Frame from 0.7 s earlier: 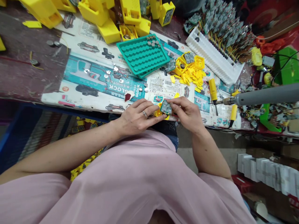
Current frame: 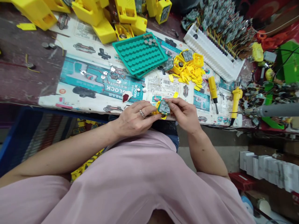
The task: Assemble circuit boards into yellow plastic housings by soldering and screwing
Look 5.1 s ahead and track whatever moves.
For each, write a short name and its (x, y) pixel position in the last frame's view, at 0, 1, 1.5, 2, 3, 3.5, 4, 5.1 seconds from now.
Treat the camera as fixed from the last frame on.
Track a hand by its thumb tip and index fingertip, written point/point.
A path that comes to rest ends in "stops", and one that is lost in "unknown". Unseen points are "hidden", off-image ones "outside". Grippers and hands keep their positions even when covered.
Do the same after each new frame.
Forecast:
yellow plastic housing: (162, 110) (159, 112) (161, 111) (160, 111) (164, 113) (163, 110) (164, 107) (168, 104)
small gray circuit board: (164, 107) (160, 111) (162, 111) (160, 111) (164, 112) (162, 110) (164, 107) (168, 103)
gray electric screwdriver: (278, 110) (278, 110) (278, 110) (278, 110) (278, 110) (269, 112) (262, 113) outside
left hand: (154, 118)/(160, 116) (156, 114)/(159, 108) (158, 116)/(161, 103) (157, 116)/(158, 111) (161, 120)/(161, 114) (163, 120)/(161, 113) (161, 111)/(163, 108) (164, 109)/(167, 105)
right hand: (168, 104)/(163, 102) (165, 112)/(162, 109) (167, 114)/(163, 112) (165, 116)/(163, 112) (144, 105)/(136, 93) unknown

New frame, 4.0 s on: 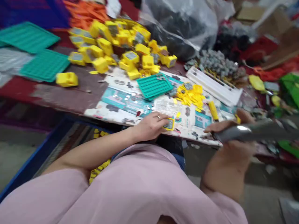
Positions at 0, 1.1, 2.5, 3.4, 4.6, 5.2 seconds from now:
gray electric screwdriver: (248, 132) (265, 88) (229, 64) (258, 100) hidden (246, 88)
left hand: (166, 127)/(168, 125) (169, 125)/(171, 122) (169, 123)/(171, 120) (171, 115)/(169, 118) (165, 126)/(170, 122) (165, 126)/(171, 123)
right hand: (210, 125)/(209, 108) (235, 93)/(235, 91) (194, 72)/(199, 65) (216, 94)/(225, 74) unknown

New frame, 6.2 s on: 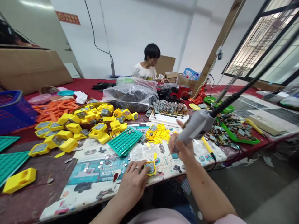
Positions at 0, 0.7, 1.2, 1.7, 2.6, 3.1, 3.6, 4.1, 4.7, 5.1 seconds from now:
yellow plastic housing: (150, 168) (151, 167) (149, 169) (149, 169) (137, 169) (135, 174) (136, 181) (121, 170) (120, 180) outside
small gray circuit board: (150, 167) (151, 166) (149, 168) (149, 168) (139, 166) (139, 172) (143, 175) hidden hidden hidden
gray electric screwdriver: (194, 128) (215, 130) (213, 129) (218, 130) (189, 145) stops
left hand: (144, 172)/(150, 169) (151, 168)/(153, 158) (149, 169)/(152, 162) (146, 174)/(149, 159) (141, 174)/(137, 158) (141, 181)/(135, 161) (142, 181)/(138, 162) (123, 164)/(135, 161) (117, 184)/(137, 168) outside
right hand: (175, 140)/(171, 124) (197, 137)/(200, 134) (196, 136)/(199, 133) (205, 146)/(230, 136) (145, 172)/(145, 156) (141, 174)/(141, 160) (141, 174)/(143, 161) (138, 179)/(137, 161) (137, 178)/(135, 160) (131, 185)/(128, 166)

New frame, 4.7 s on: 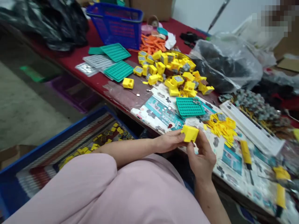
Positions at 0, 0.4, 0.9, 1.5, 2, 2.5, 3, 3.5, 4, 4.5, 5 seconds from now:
yellow plastic housing: (189, 134) (110, 149) hidden hidden hidden hidden hidden hidden hidden hidden hidden
yellow plastic housing with circuit board: (128, 83) (128, 83) (139, 88) (157, 96) (158, 102) (187, 130) (191, 134) (191, 137) (192, 140) (188, 140) (181, 142)
left hand: (184, 134)/(195, 136) (126, 134)/(140, 125) (136, 80)/(138, 73) (152, 90)/(161, 92) (154, 97)/(167, 100) (188, 137)/(195, 116) (189, 142)/(203, 123) (189, 146)/(200, 120) (188, 149)/(196, 125) (188, 150)/(194, 127) (184, 145)/(191, 132)
right hand: (187, 142)/(195, 129) (181, 141)/(188, 128) (178, 140)/(181, 129) (177, 140)/(175, 135) (176, 141)/(173, 138) (192, 140)/(192, 126) (191, 144)/(195, 131) (196, 145)/(195, 132) (195, 148)/(197, 146) (191, 147)/(190, 138) (193, 140)/(189, 131)

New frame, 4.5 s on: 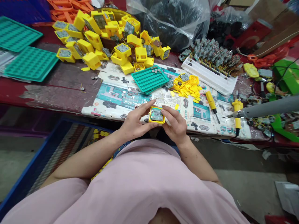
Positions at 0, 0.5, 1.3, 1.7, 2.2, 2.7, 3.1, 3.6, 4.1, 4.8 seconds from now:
yellow plastic housing with circuit board: (157, 115) (149, 121) (134, 93) (134, 91) (134, 91) (123, 89) (132, 95) (135, 101) (128, 99) (137, 100)
silver button battery: hidden hidden hidden hidden hidden (152, 68) (149, 92) (141, 94) (132, 97) hidden
left hand: (158, 125)/(157, 100) (150, 123)/(156, 106) (135, 91)/(135, 82) (135, 94)/(134, 80) (134, 94)/(134, 82) (115, 80)/(127, 83) (127, 89)/(137, 91) (133, 95)/(144, 96) (124, 91)/(133, 92) (135, 94)/(141, 92)
right hand: (162, 120)/(157, 113) (159, 114)/(154, 106) (160, 71)/(158, 69) (154, 71)/(151, 70) (153, 73)/(151, 72) (152, 70)/(151, 70) (147, 89)/(150, 90) (142, 100)/(139, 102) (151, 72)/(153, 74) (142, 99)/(140, 101)

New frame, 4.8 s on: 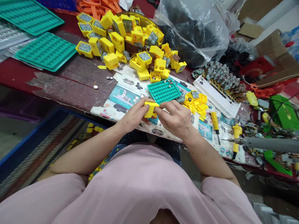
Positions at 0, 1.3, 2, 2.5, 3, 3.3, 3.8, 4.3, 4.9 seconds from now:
yellow plastic housing with circuit board: (151, 110) (154, 112) (155, 115) (156, 110) (159, 109) (167, 121) (166, 116) (166, 117) (168, 123)
silver button battery: hidden hidden (160, 115) (159, 107) (164, 109) hidden hidden hidden hidden
left hand: (152, 105)/(155, 103) (162, 117)/(157, 107) (162, 117)/(159, 108) (153, 103)/(162, 104) (160, 113)/(162, 102) (164, 129)/(174, 110) (165, 125)/(163, 100) (165, 126)/(164, 101) (166, 129)/(171, 113)
right hand: (157, 111)/(153, 112) (164, 116)/(160, 115) (164, 113)/(166, 106) (159, 119)/(161, 104) (167, 118)/(166, 104) (172, 116)/(165, 109) (169, 118)/(166, 107) (169, 118)/(167, 108) (179, 118)/(170, 114)

